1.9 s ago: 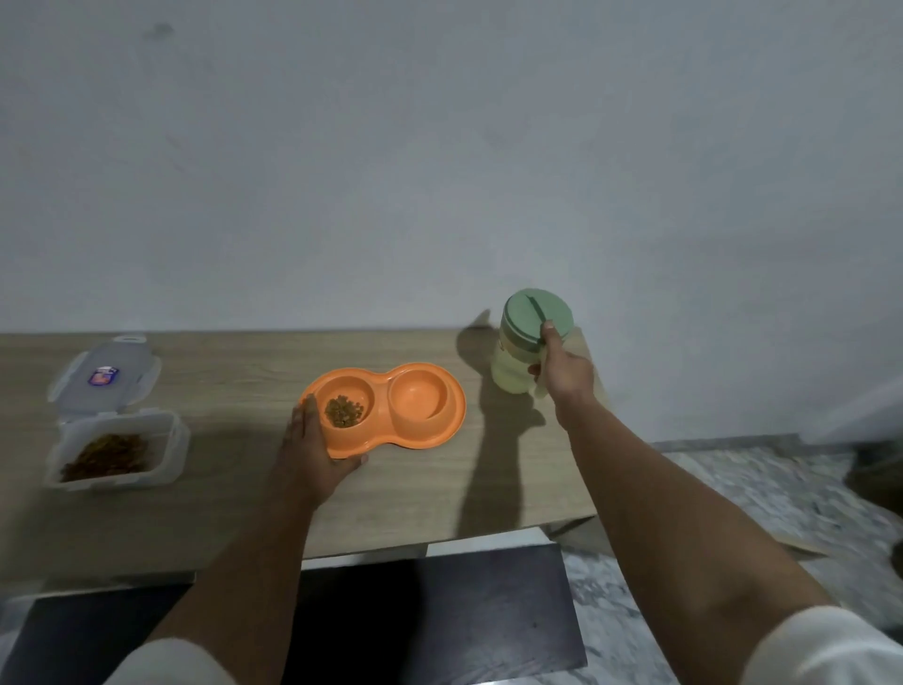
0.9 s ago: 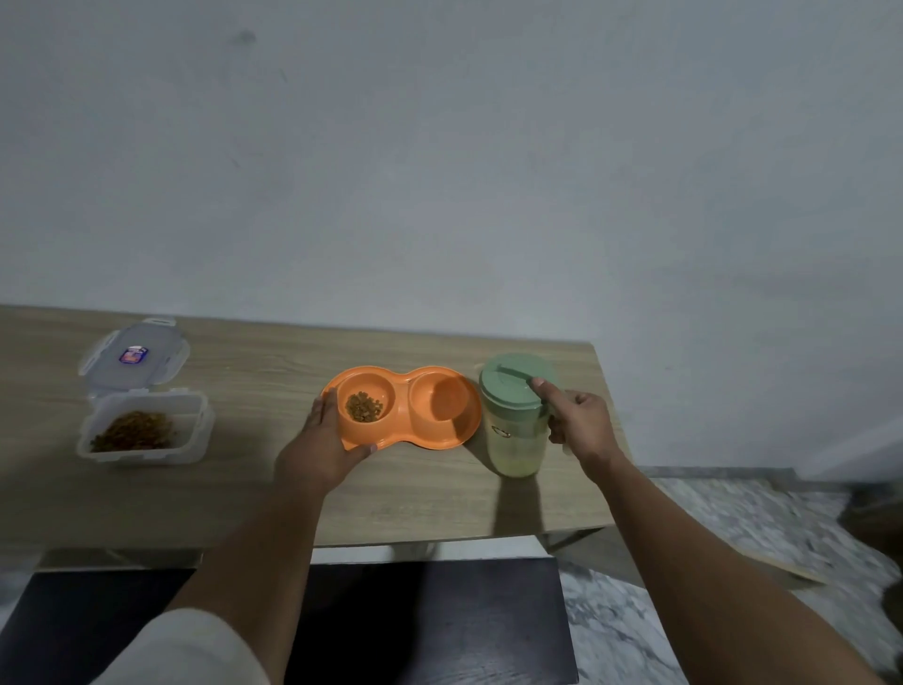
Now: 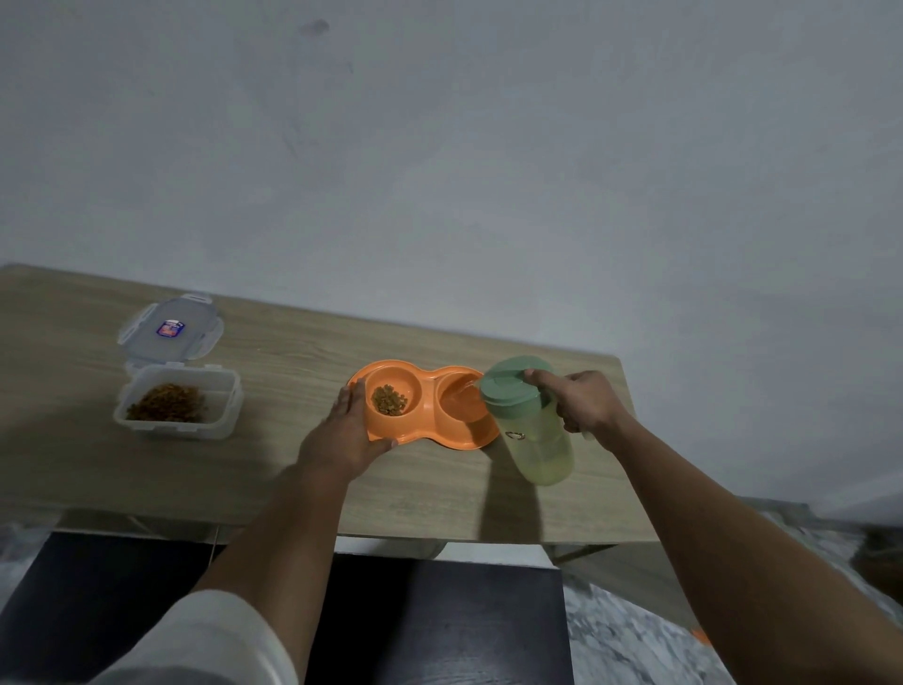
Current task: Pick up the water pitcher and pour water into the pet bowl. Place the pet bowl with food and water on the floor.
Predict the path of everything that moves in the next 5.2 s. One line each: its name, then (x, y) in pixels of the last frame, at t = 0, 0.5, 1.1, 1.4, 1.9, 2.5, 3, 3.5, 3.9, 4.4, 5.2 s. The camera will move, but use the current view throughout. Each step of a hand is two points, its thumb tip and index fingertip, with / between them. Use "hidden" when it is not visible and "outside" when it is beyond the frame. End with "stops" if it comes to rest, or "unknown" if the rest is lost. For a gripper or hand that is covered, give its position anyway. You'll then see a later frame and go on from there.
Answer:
water pitcher with green lid: (528, 421) (531, 420) (533, 419) (533, 419) (536, 418) (555, 400) (564, 365) stops
orange double pet bowl: (427, 405) (427, 405) (427, 405) (427, 405) (427, 405) (427, 405) (427, 405) (427, 405) (453, 440) (462, 492) (520, 644)
left hand: (398, 442)/(357, 378) (397, 443)/(358, 378) (398, 441)/(359, 377) (399, 442)/(358, 378) (398, 443)/(357, 378) (399, 443)/(358, 377) (396, 443)/(357, 378) (405, 452)/(371, 386) (419, 481)/(399, 416) (402, 477)/(392, 457) (455, 596)/(451, 558)
right hand: (525, 372)/(550, 404) (529, 371)/(556, 401) (533, 370)/(555, 403) (533, 369)/(553, 403) (534, 370)/(557, 403) (587, 376)/(582, 412) (601, 358)/(585, 381) (579, 401)/(564, 417) (516, 447)/(532, 446) (531, 510)/(548, 509) outside

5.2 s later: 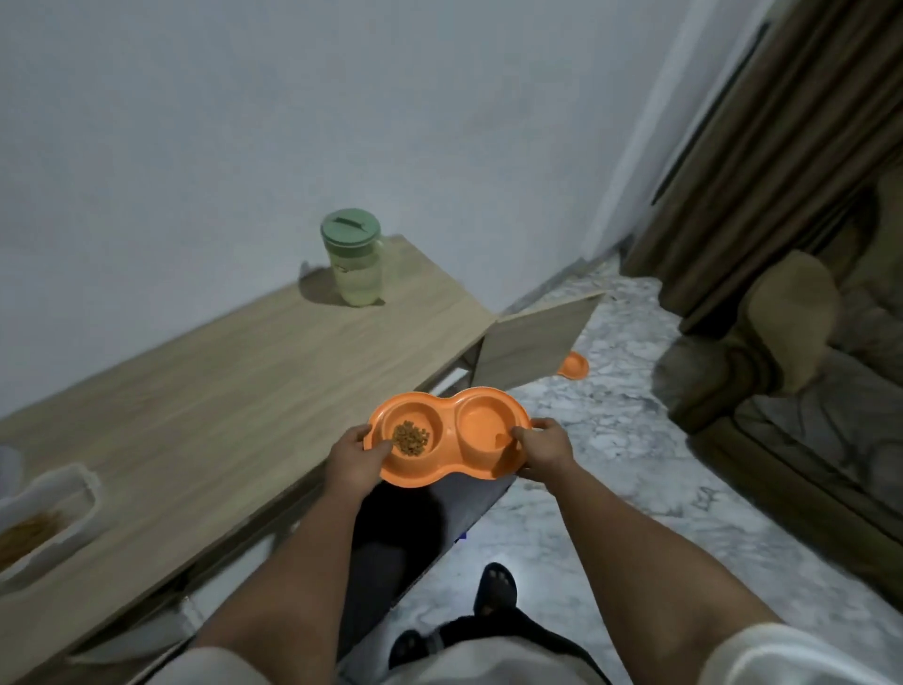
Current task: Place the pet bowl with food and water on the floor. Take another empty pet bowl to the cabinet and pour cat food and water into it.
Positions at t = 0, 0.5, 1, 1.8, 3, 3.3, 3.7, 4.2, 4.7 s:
orange double pet bowl: (449, 435) (588, 431) (694, 413) (667, 364) (571, 396) stops
orange double pet bowl: (567, 366) (567, 366) (567, 366) (567, 366) (567, 366) (567, 366) (570, 353) (586, 346) (666, 287)
left hand: (390, 443)/(373, 430) (533, 416)/(523, 404) (642, 403)/(622, 390) (633, 352)/(625, 364) (551, 396)/(545, 392) (548, 385)/(539, 387) (550, 360)/(536, 357) (557, 355)/(545, 351) (628, 300)/(611, 300)
right hand: (511, 430)/(526, 426) (651, 444)/(655, 447) (756, 420)/(758, 423) (705, 371)/(713, 378) (592, 399)/(597, 400) (587, 389)/(592, 396) (581, 360)/(588, 370) (597, 356)/(604, 362) (674, 313)/(684, 323)

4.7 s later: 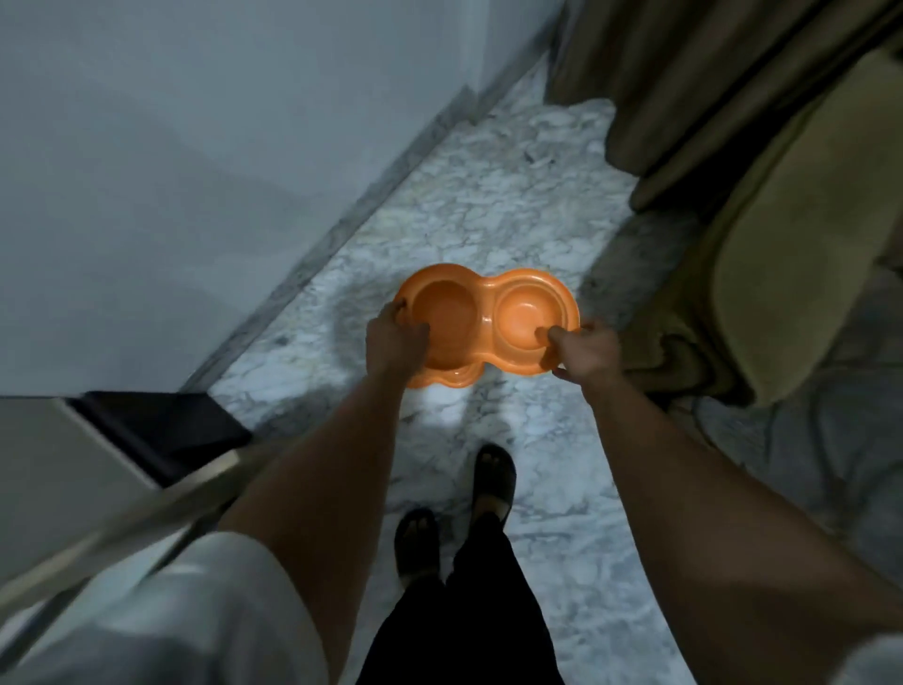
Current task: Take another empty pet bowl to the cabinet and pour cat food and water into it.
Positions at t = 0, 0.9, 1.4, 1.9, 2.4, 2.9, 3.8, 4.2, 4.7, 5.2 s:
orange double pet bowl: (487, 321) (346, 561) outside outside outside outside outside outside stops
left hand: (425, 325)/(407, 304) outside/(51, 633) outside unknown
right hand: (537, 329)/(568, 328) (568, 490)/(590, 408) outside unknown

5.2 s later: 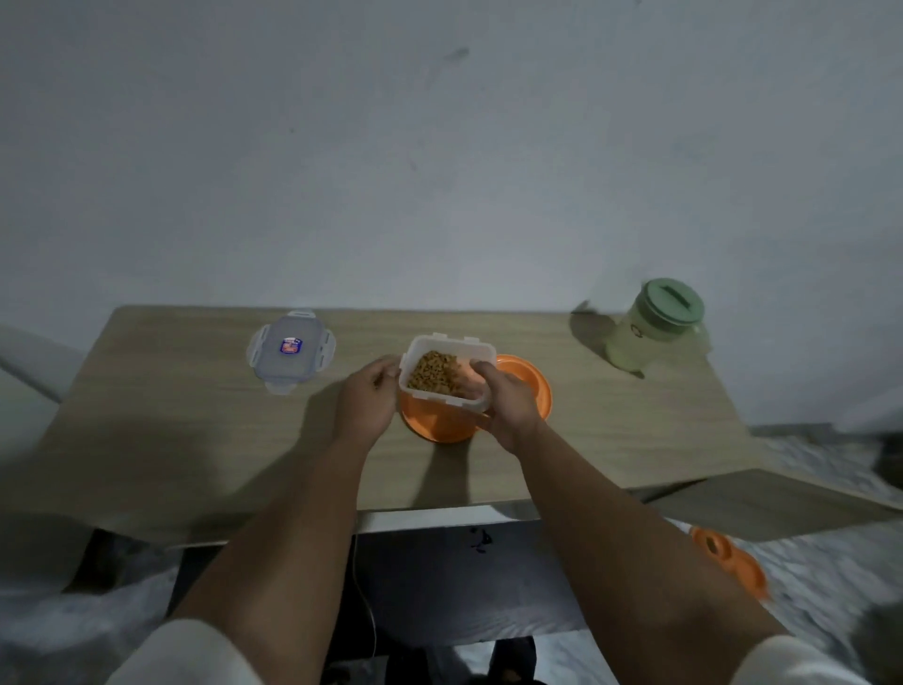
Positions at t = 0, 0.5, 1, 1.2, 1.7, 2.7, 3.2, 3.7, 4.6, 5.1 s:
clear plastic cat food container: (447, 373) (497, 366) (495, 370) (495, 367) (491, 365) (497, 373) (496, 366) (493, 367) (495, 367) (500, 366)
left hand: (392, 374)/(398, 361) (445, 430)/(407, 375) (450, 435)/(410, 377) stops
right hand: (472, 366)/(471, 373) (510, 356)/(523, 355) (507, 357)/(523, 350) (505, 355)/(523, 348) (498, 358)/(520, 348) (501, 372)/(527, 358) (497, 366)/(523, 355) (494, 368)/(520, 354) (497, 369)/(523, 358) (501, 366)/(529, 355)

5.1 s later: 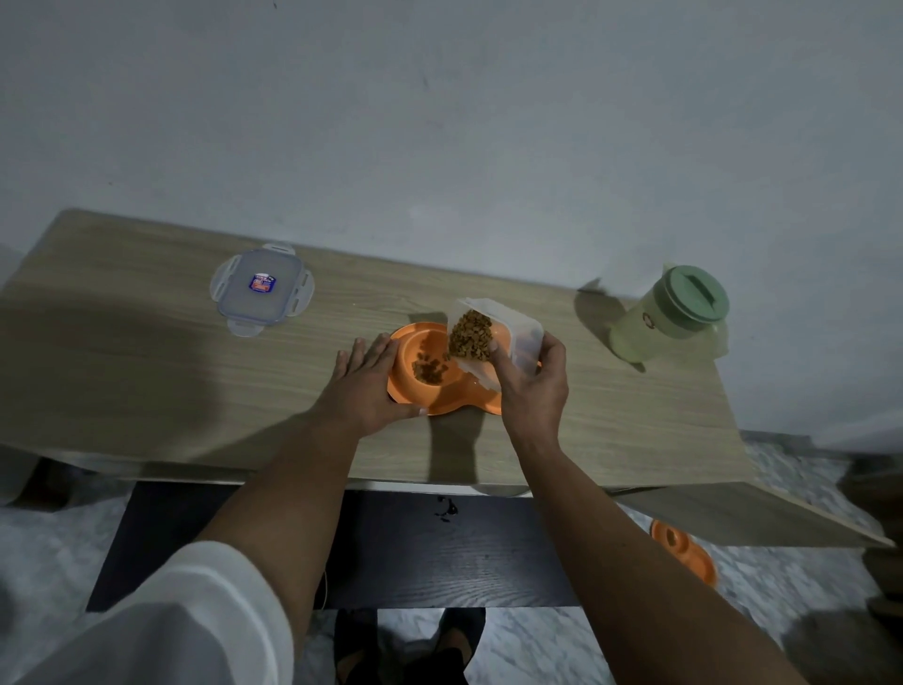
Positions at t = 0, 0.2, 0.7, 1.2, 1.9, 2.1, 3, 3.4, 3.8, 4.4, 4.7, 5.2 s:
orange double pet bowl: (460, 370) (460, 370) (460, 370) (460, 370) (460, 370) (460, 370) (460, 370) (466, 370) (496, 367) (517, 363) stops
clear plastic cat food container: (494, 340) (494, 336) (498, 331) (495, 342) (490, 342) (447, 350) (266, 364) (272, 372) stops
left hand: (428, 414)/(395, 336) (428, 412)/(395, 336) (426, 412)/(394, 336) (427, 413)/(395, 336) (417, 413)/(389, 333) (368, 349)/(363, 332) (319, 322)/(303, 304) (439, 410)/(394, 343) (470, 406)/(428, 337) (497, 396)/(451, 334) (508, 392)/(453, 336) (512, 398)/(456, 337)
right hand: (495, 341)/(529, 333) (496, 338)/(528, 331) (505, 332)/(535, 328) (502, 335)/(531, 333) (509, 336)/(535, 339) (491, 343)/(485, 349) (386, 318)/(403, 329) (522, 368)/(537, 362) (560, 381)/(562, 376) (726, 279)/(739, 276) (714, 296)/(705, 334) (712, 305)/(689, 342)

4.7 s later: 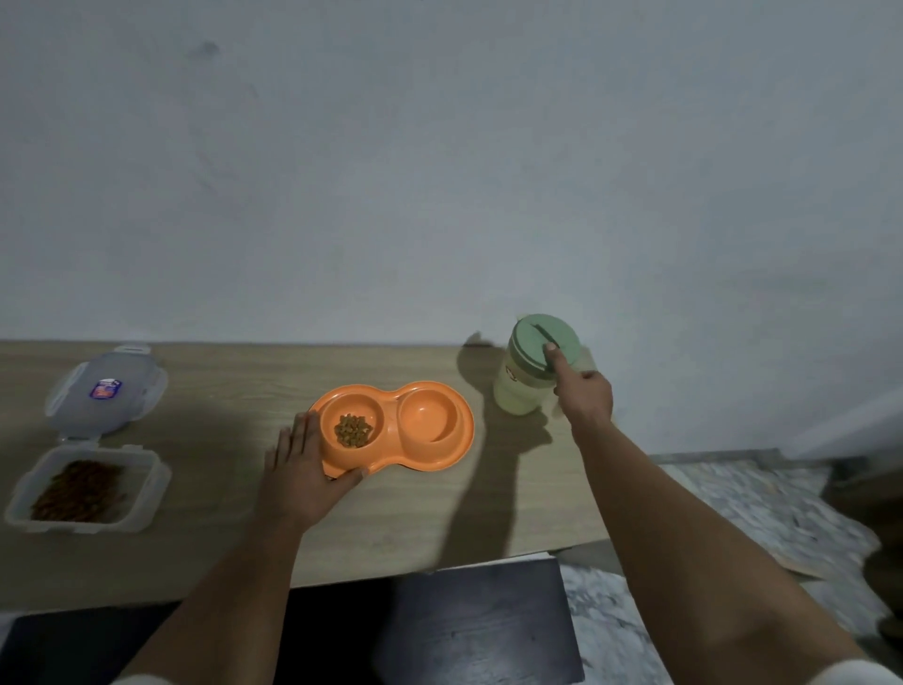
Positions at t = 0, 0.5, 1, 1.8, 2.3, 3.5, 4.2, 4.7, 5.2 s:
water pitcher with green lid: (533, 366) (535, 368) (526, 385) (516, 438) (511, 451) (500, 452) stops
left hand: (364, 470)/(310, 415) (367, 476)/(313, 416) (367, 478)/(314, 417) (367, 476)/(313, 421) (355, 481)/(316, 465) (345, 474)/(310, 430) stops
right hand: (550, 343)/(561, 380) (550, 352)/(542, 391) (539, 372)/(536, 414) (531, 419)/(546, 453) (519, 414)/(539, 455) (488, 411)/(527, 447) stops

